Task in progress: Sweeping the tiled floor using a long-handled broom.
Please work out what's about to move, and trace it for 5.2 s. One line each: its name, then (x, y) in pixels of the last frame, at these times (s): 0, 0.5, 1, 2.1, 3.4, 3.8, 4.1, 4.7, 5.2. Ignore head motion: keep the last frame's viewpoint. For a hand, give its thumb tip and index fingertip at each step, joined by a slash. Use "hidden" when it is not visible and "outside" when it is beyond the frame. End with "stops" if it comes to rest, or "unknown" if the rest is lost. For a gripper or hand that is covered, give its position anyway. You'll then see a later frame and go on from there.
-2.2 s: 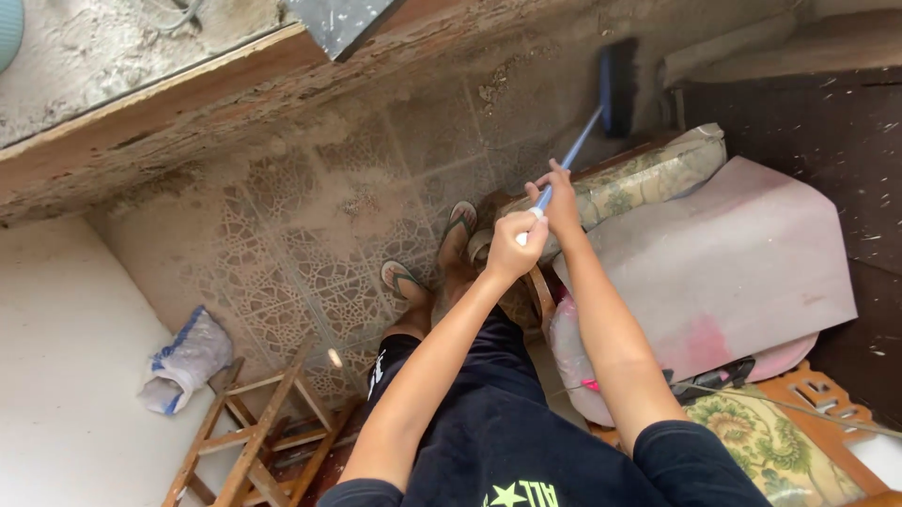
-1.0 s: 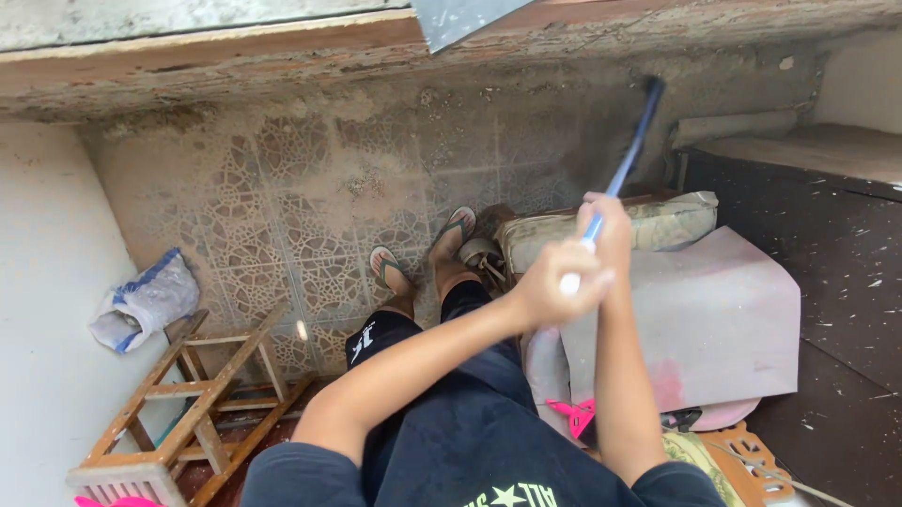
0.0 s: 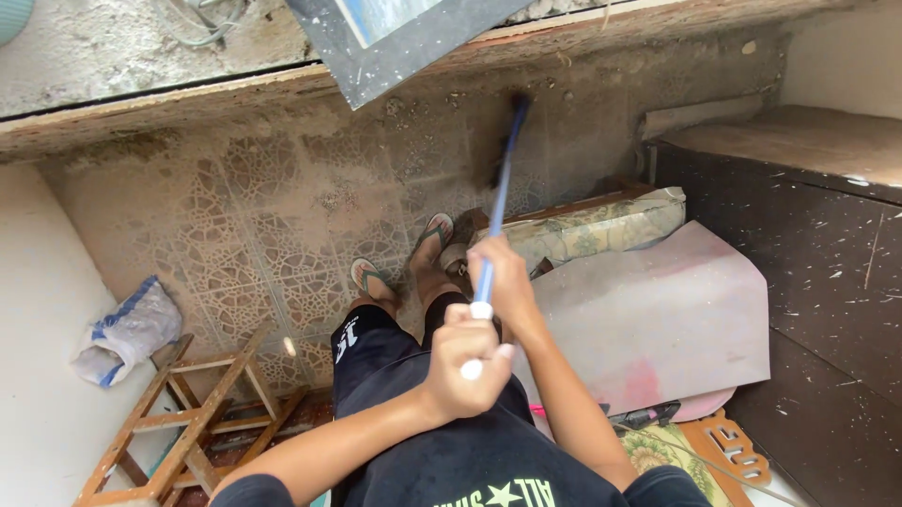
blue long-handled broom: (500, 201) (550, 159) (390, 226) (448, 201) (278, 304) (264, 286) (238, 313) (379, 245) (321, 264)
left hand: (504, 342)/(480, 364) (517, 234)/(515, 241) (343, 341)/(351, 349) (414, 279)/(417, 288) (249, 446)/(240, 471) (246, 398)/(255, 402) (241, 444)/(236, 470) (349, 358)/(337, 370) (335, 404)/(318, 431)
right hand: (472, 255)/(474, 255) (509, 190)/(514, 190) (360, 283)/(373, 281) (433, 228)/(436, 224) (299, 341)/(311, 340) (284, 322)/(291, 320) (272, 352)/(281, 349) (383, 262)/(390, 259) (340, 302)/(352, 301)

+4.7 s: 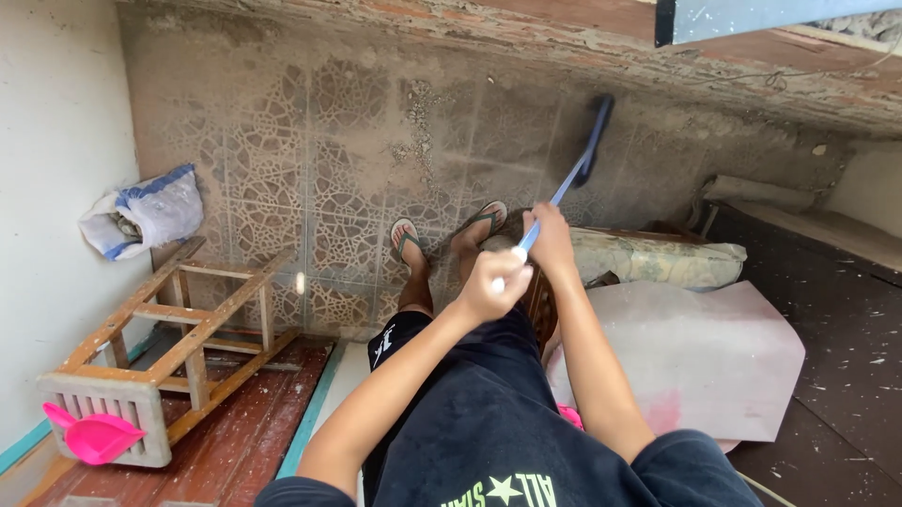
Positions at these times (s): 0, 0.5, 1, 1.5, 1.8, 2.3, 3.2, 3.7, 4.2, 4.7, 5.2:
blue long-handled broom: (562, 190) (522, 185) (661, 183) (583, 191) (682, 192) (627, 182) (849, 163) (732, 162) (824, 181) (810, 159) (805, 189)
left hand: (530, 281)/(510, 288) (544, 313)/(523, 333) (634, 259)/(613, 270) (635, 321)/(611, 338) (696, 340)/(665, 344) (656, 287)/(632, 303) (824, 222)/(795, 225) (733, 252)/(716, 267) (839, 344)/(821, 340) (795, 233)/(769, 250) (850, 295)/(820, 302)
right hand: (523, 212)/(527, 211) (486, 232)/(495, 236) (597, 213)/(598, 214) (534, 241)/(542, 244) (612, 235)/(617, 244) (565, 217)/(571, 221) (772, 168)/(772, 172) (642, 195)/(648, 201) (727, 219)/(724, 229) (721, 195)/(726, 199) (720, 229)/(726, 236)

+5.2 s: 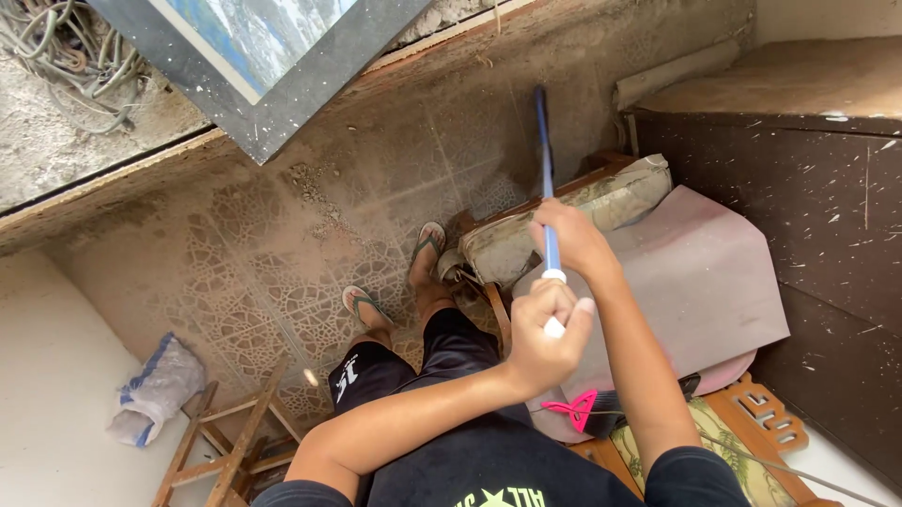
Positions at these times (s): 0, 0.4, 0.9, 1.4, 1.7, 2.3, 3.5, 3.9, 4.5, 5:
blue long-handled broom: (547, 176) (568, 137) (398, 232) (547, 187) (506, 171) (438, 256) (390, 279) (514, 193) (329, 288) (296, 333)
left hand: (586, 302)/(558, 326) (559, 235)/(551, 250) (418, 384)/(403, 415) (506, 353)/(484, 371) (492, 269)/(485, 288) (447, 479)/(416, 501) (383, 479)/outside (474, 301)/(463, 321) (312, 434)/(330, 459) outside
right hand: (531, 227)/(542, 230) (536, 175)/(545, 173) (385, 295)/(393, 293) (511, 246)/(512, 247) (486, 211)/(491, 212) (421, 315)/(436, 316) (374, 338)/(386, 337) (482, 233)/(483, 230) (332, 343)/(339, 339) (315, 394)/(323, 388)

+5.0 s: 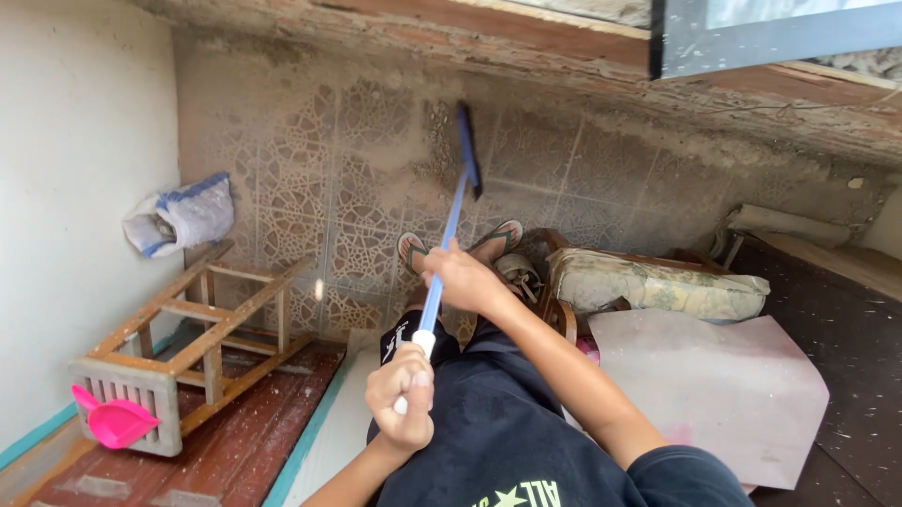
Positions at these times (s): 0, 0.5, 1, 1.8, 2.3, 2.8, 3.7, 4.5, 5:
blue long-handled broom: (454, 215) (442, 196) (447, 210) (421, 211) (457, 207) (512, 214) (576, 151) stops
left hand: (422, 367)/(416, 398) (358, 308)/(371, 328) (367, 395)/(352, 383) (413, 348)/(396, 359) (430, 410)/(407, 412) (526, 407)/(501, 390) (525, 246)/(530, 210) (430, 286)/(449, 263) (387, 278)/(399, 260)
right hand: (427, 278)/(436, 277) (398, 252)/(404, 251) (397, 283)/(402, 277) (382, 258)/(383, 255) (399, 257)/(407, 260) (481, 255)/(490, 251) (600, 193)/(639, 181) (476, 342)/(489, 340) (583, 413)/(575, 413)

